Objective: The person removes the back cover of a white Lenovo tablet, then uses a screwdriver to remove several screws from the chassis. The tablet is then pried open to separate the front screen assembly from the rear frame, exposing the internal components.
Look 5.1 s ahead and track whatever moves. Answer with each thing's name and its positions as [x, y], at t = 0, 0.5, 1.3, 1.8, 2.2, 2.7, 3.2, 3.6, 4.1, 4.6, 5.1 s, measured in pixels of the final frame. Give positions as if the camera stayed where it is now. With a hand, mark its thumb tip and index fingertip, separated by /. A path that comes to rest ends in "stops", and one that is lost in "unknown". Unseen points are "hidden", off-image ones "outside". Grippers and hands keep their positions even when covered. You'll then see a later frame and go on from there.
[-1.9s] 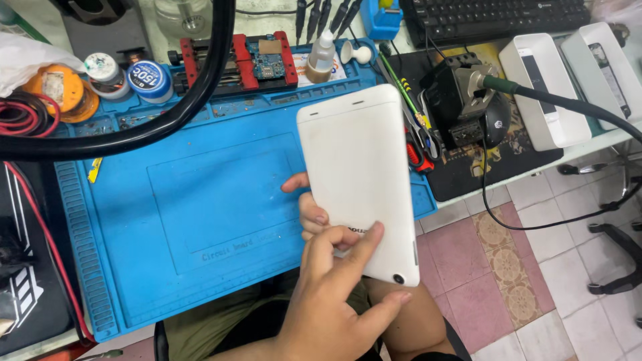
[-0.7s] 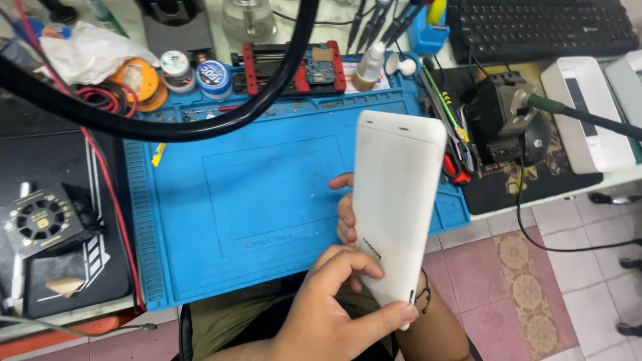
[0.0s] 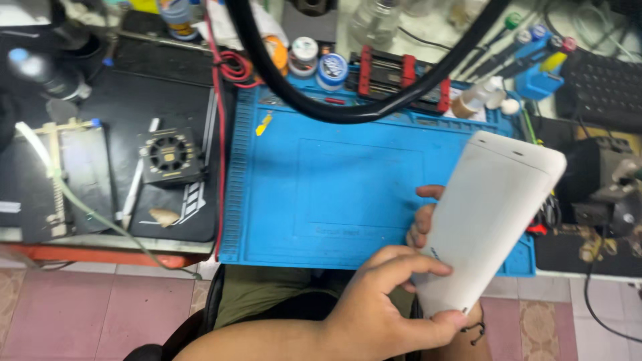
white Lenovo tablet: [487, 223] [422, 204] [393, 212] stops
white tablet back cover: [485, 227] [446, 220] [392, 210] stops
blue tape dispenser with yellow roll: [540, 76] [540, 76] [540, 76] [540, 76] [535, 70] [548, 87] [308, 198] [293, 195] [296, 195] [288, 198] [289, 199]
left hand: [460, 325]/[449, 274] [414, 288]/[408, 232] [346, 259]/[360, 234] [359, 283]/[360, 246] [347, 280]/[349, 238] [358, 285]/[351, 235] [335, 238]/[282, 163] [325, 220]/[270, 169] [324, 219]/[269, 170] [317, 223]/[261, 171] [318, 225]/[262, 173]
right hand: [479, 203]/[420, 191] [446, 201]/[426, 190] [397, 236]/[384, 208] [400, 298]/[386, 211] [528, 92]/[553, 92] [540, 102]/[569, 112] [333, 232]/[343, 192] [326, 202]/[322, 192] [343, 201]/[342, 206] [327, 202]/[334, 210] [329, 206]/[334, 201]

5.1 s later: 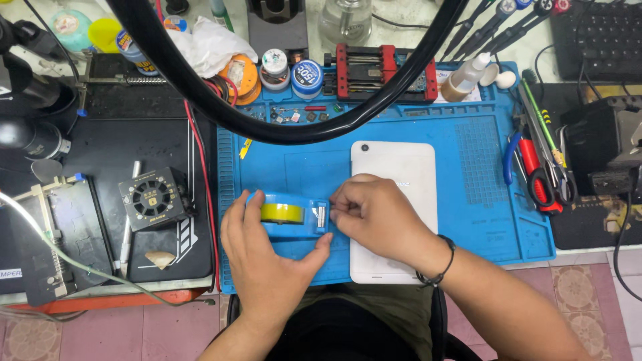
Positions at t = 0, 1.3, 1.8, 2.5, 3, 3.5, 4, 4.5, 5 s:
white Lenovo tablet: [394, 212] [401, 224] [413, 241] [438, 253] [478, 282] [500, 316] [485, 295] [458, 238] [458, 244]
white tablet back cover: [394, 212] [400, 224] [411, 241] [438, 258] hidden hidden hidden hidden hidden
piece of clear tape: [332, 209] [520, 224] [522, 212] [518, 214] [584, 207] [629, 231] outside [518, 78] [512, 173]
left hand: [323, 237]/[256, 195] [378, 273]/[334, 212] [401, 276]/[378, 232] [427, 285]/[424, 253] [451, 315]/[462, 269] [472, 347]/[483, 296] [471, 326]/[480, 280] [468, 314]/[454, 169] [478, 307]/[440, 148]
right hand: [332, 216]/[337, 209] [429, 267]/[522, 222] [467, 264]/[518, 214] [475, 251]/[515, 208] [531, 288]/[569, 202] [506, 344]/[608, 229] [618, 315]/outside [505, 180]/[502, 72] [522, 177]/[533, 161]

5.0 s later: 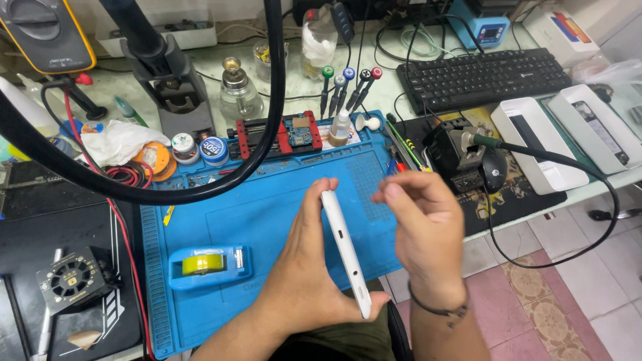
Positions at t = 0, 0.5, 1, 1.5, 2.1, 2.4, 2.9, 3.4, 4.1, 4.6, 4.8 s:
white Lenovo tablet: [347, 254] [356, 276] [359, 276] [355, 266] [366, 268] [376, 270] [380, 273] [362, 262] [352, 253] [394, 201] [357, 225]
piece of clear tape: [381, 191] [388, 226] [394, 264] [401, 305] [396, 306] [412, 309] hidden hidden hidden hidden hidden
left hand: [382, 305]/[317, 182] [386, 355]/[347, 226] [385, 353]/[352, 235] [392, 316]/[324, 200] [406, 310]/[329, 196] [424, 312]/[345, 203] [427, 314]/[345, 209] [405, 287]/[315, 200] [401, 285]/[302, 197] [362, 324]/[317, 233] [251, 302]/[212, 257]
right hand: [388, 191]/[392, 178] [384, 212]/[381, 211] [363, 227]/[356, 188] [418, 311]/[412, 297] [413, 313]/[407, 300] [429, 320]/[427, 304] [426, 324]/[440, 281] [383, 332]/[409, 279] [381, 307]/[400, 274] [396, 216]/[409, 194] [380, 238]/[361, 214]

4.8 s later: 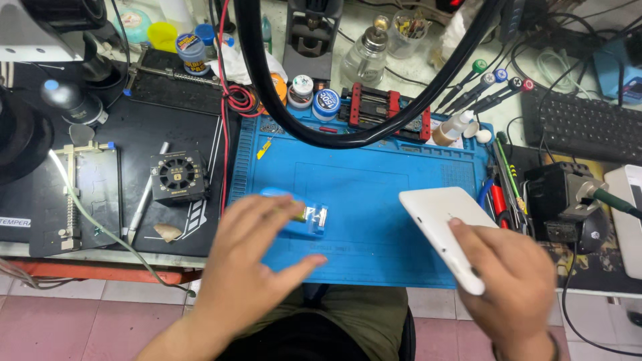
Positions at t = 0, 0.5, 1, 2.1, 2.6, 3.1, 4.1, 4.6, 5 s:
white Lenovo tablet: [446, 233] [416, 218] [412, 215] [412, 215] [412, 215] [410, 227] [392, 261] [372, 271] [379, 266]
white tablet back cover: [446, 233] [416, 218] [412, 215] [412, 215] [412, 215] [410, 227] [392, 252] [376, 273] [384, 267]
blue tape dispenser with yellow roll: [294, 216] [294, 227] [303, 238] [302, 238] [291, 220] stops
piece of clear tape: hidden hidden hidden [338, 241] [389, 204] [374, 189] [438, 260] [401, 245] [433, 253]
left hand: [319, 264]/[302, 208] [296, 253]/[282, 188] [304, 263]/[293, 202] [302, 268]/[288, 208] [290, 248]/[273, 198] [306, 340]/[289, 300] [392, 333]/[372, 204] [350, 360]/[393, 257] [371, 359]/[384, 229]
right hand: [459, 254]/[456, 224] [366, 269]/[383, 212] [349, 243]/[339, 221] [342, 247]/[351, 255] [392, 280]/[394, 209] [408, 276]/[372, 185] [456, 261]/[447, 254] [407, 252]/[408, 248] [435, 259]/[439, 251]

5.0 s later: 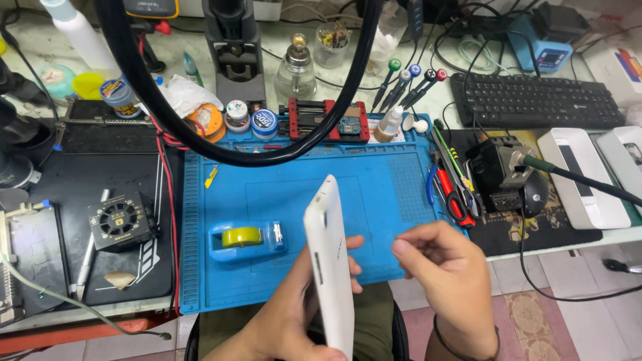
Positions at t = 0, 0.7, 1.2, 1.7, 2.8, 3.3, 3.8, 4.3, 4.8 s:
white Lenovo tablet: [331, 266] [347, 254] [340, 252] [345, 252] [343, 244] [319, 248] [358, 249] [355, 225] [365, 226]
white tablet back cover: [336, 266] hidden hidden hidden hidden [321, 248] [359, 247] [358, 225] [368, 226]
piece of clear tape: [392, 244] [369, 250] [370, 246] hidden hidden hidden hidden hidden hidden
left hand: [340, 357]/[343, 230] [378, 324]/[321, 203] [380, 316]/[306, 204] [378, 327]/[315, 209] [357, 330]/[323, 219] [282, 252]/[352, 243] [329, 259]/[357, 238] [362, 261]/[327, 184] [385, 281]/[322, 186]
right hand: [395, 248]/[398, 240] [385, 251]/[387, 242] [378, 246]/[385, 240] [374, 263]/[410, 221] [337, 300]/[354, 243] [357, 289]/[358, 253] [378, 282]/[388, 252] [368, 301]/[386, 265] [409, 318]/[396, 286]

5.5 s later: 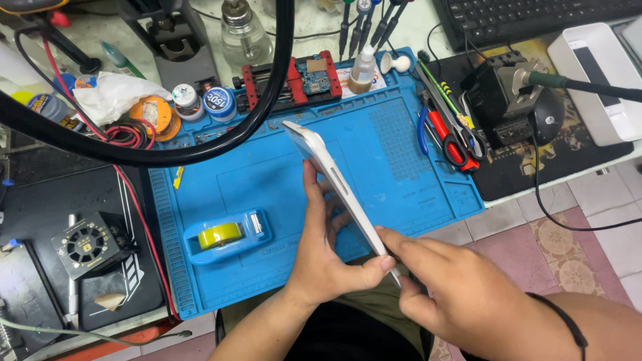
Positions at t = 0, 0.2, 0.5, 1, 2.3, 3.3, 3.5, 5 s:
white Lenovo tablet: [341, 196] [342, 194] [334, 209] [318, 213] [342, 246] [355, 239] [358, 244] [350, 229]
white tablet back cover: [345, 196] [347, 194] [364, 188] [364, 185] [365, 260] [382, 239] [381, 241] [374, 211]
left hand: [387, 264]/[303, 163] [388, 267]/[308, 162] [374, 270]/[299, 164] [333, 271]/[326, 185] [349, 307]/[370, 223] [381, 279]/[365, 177] [385, 280]/[360, 171] [377, 288]/[368, 195]
right hand: [405, 287]/[382, 232] [402, 289]/[387, 239] [417, 261]/[409, 213] [408, 253]/[404, 207] [383, 229]/[365, 217] [375, 208]/[340, 146] [374, 207]/[339, 161] [359, 237]/[349, 201]

